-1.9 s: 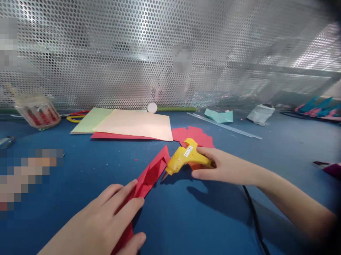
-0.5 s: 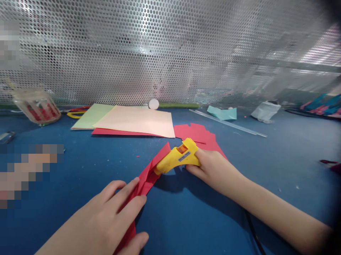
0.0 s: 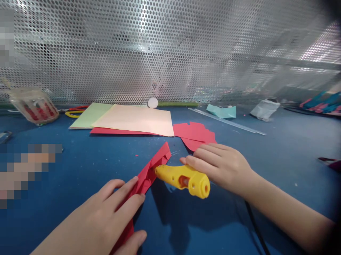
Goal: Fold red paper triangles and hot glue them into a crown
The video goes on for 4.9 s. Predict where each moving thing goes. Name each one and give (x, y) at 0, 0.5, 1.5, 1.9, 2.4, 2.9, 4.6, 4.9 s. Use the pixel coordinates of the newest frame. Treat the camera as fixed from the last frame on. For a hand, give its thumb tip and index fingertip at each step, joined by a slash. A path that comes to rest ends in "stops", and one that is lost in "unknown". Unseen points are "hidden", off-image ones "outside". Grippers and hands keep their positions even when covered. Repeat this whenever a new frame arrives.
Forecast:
red folded paper crown strip: (139, 189) (140, 189) (141, 196) (142, 198) (144, 198) (146, 199) (132, 212) (134, 210)
yellow hot glue gun: (184, 178) (208, 166) (217, 135) (221, 137) stops
left hand: (140, 228)/(146, 200) (138, 229)/(147, 200) (146, 237)/(146, 172) (154, 243)/(152, 172) (152, 250)/(155, 175) outside/(159, 179) unknown
right hand: (191, 158)/(187, 163) (191, 153)/(201, 155) (206, 138)/(220, 137) (175, 151)/(172, 136) (154, 182)/(147, 161) (153, 184)/(147, 161) (171, 140)/(172, 139) (176, 137)/(173, 137)

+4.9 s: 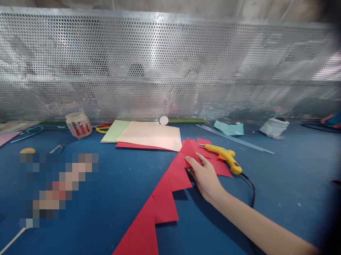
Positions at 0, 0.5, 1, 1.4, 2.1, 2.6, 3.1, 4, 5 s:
red folded paper crown strip: (152, 211) (153, 213) (141, 217) (145, 213) (147, 218) (154, 221) (163, 147) (158, 182) (162, 187)
right hand: (185, 153)/(183, 152) (172, 166)/(177, 152) (177, 178)/(170, 158) (184, 186)/(167, 180) (176, 203)/(159, 188) (183, 198)/(168, 180) (197, 173)/(205, 147) (171, 193)/(170, 197) (180, 174)/(177, 172)

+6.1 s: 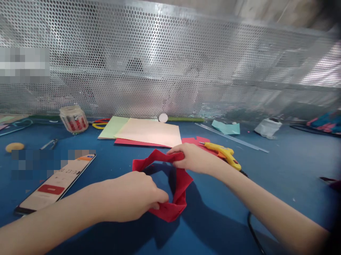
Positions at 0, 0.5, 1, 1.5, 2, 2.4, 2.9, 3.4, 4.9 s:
red folded paper crown strip: (165, 184) (166, 185) (174, 191) (176, 196) (160, 188) (150, 156) (152, 151) (163, 189) (153, 170)
left hand: (146, 202)/(147, 213) (145, 201)/(148, 213) (158, 229)/(174, 228) (161, 238)/(174, 226) (132, 187)/(136, 200) (135, 206)/(146, 198) (144, 205)/(145, 217) (151, 205)/(152, 215) (152, 189)/(154, 198)
right hand: (176, 163)/(168, 156) (171, 163)/(172, 159) (173, 167)/(168, 159) (167, 168)/(170, 166) (166, 165)/(166, 147) (215, 146)/(234, 154) (191, 167)/(180, 156) (182, 177)/(182, 181) (173, 193)/(172, 192)

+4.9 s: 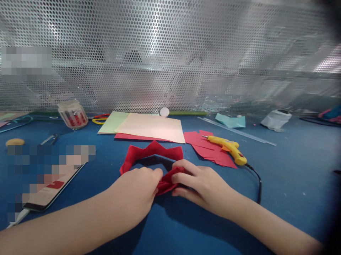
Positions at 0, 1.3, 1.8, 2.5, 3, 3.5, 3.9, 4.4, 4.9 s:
yellow hot glue gun: (229, 146) (229, 146) (234, 140) (241, 133) (204, 173) (198, 199) (193, 201) (198, 196) (201, 195)
left hand: (152, 184)/(155, 192) (150, 182)/(164, 187) (150, 182)/(162, 185) (151, 184)/(165, 181) (152, 184)/(165, 186) stops

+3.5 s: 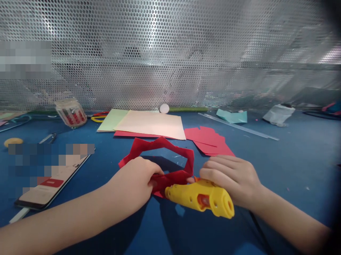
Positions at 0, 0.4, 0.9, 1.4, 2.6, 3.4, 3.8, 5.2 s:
yellow hot glue gun: (200, 196) (194, 198) (199, 193) (203, 192) (200, 194) (221, 135) (226, 141) (229, 147)
left hand: (152, 181)/(164, 181) (154, 181)/(165, 183) (153, 180)/(164, 184) (153, 181)/(164, 183) (153, 180)/(165, 183) (151, 180)/(164, 184) (151, 180)/(164, 184) (155, 180)/(164, 190)
right hand: (199, 176)/(199, 179) (202, 172)/(194, 181) (205, 167)/(190, 165) (201, 166)/(199, 168) (204, 166)/(190, 163) (211, 144)/(225, 151) (223, 143)/(240, 159) (167, 179)/(179, 184)

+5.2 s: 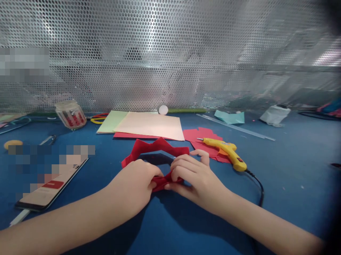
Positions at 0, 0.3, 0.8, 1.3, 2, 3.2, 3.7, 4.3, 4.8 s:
red folded paper crown strip: (157, 163) (157, 163) (156, 162) (150, 166) (153, 167) (144, 164) stops
yellow hot glue gun: (226, 149) (226, 149) (226, 149) (226, 149) (226, 149) (215, 129) (210, 128) (212, 125) (217, 125)
long clear glue stick: (239, 129) (239, 129) (239, 129) (239, 129) (256, 120) outside hidden hidden outside
left hand: (154, 180)/(163, 190) (158, 180)/(163, 189) (158, 187)/(157, 190) (156, 188)/(169, 194) (174, 175)/(168, 141) (215, 129)/(207, 129) (214, 130)/(207, 130) (219, 129)/(210, 127) (227, 129)/(216, 125)
right hand: (166, 179)/(178, 184) (167, 176)/(177, 184) (167, 178)/(177, 188) (235, 120)/(238, 114) (249, 124)/(251, 121) (241, 119)/(236, 115) (236, 122)/(234, 123) (241, 120)/(237, 118) (238, 122)/(231, 119)

